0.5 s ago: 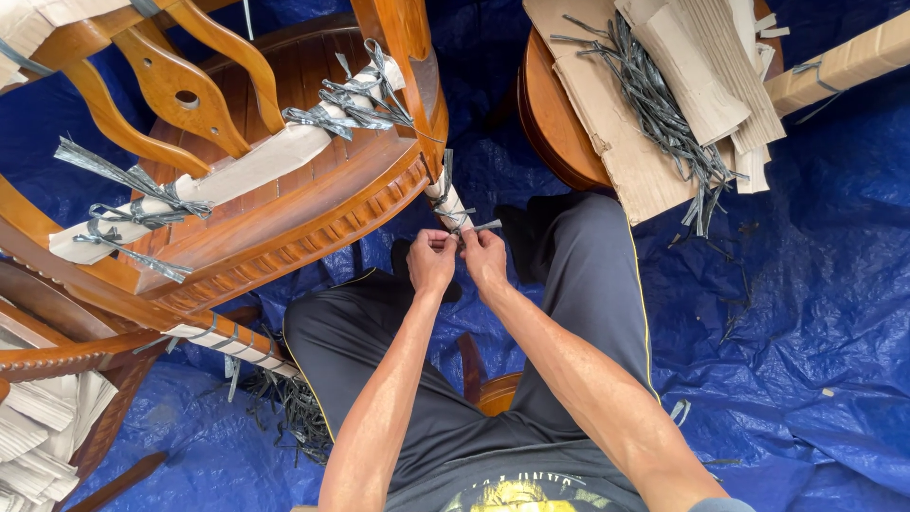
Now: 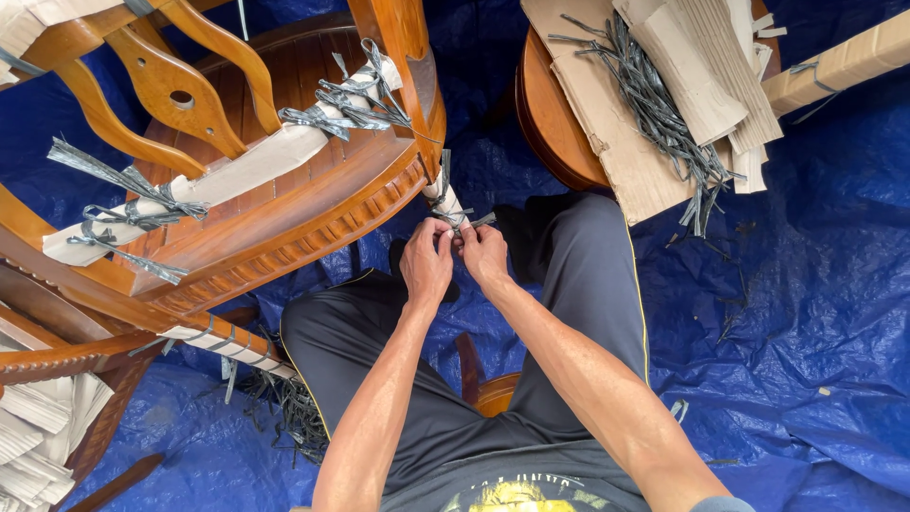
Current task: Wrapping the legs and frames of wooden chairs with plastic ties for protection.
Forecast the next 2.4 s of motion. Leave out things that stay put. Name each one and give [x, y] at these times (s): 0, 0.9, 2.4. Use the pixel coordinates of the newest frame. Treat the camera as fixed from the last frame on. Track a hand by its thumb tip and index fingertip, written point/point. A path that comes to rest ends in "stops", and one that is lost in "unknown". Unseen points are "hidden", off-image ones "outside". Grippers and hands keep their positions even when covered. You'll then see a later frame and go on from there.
beige cardboard strip: [687, 73] [687, 73] outside
left hand: [451, 233]/[447, 231] [428, 251]/[422, 243] [446, 293]/[445, 288]
right hand: [465, 223]/[459, 239] [458, 268]/[453, 288] outside/[739, 27]

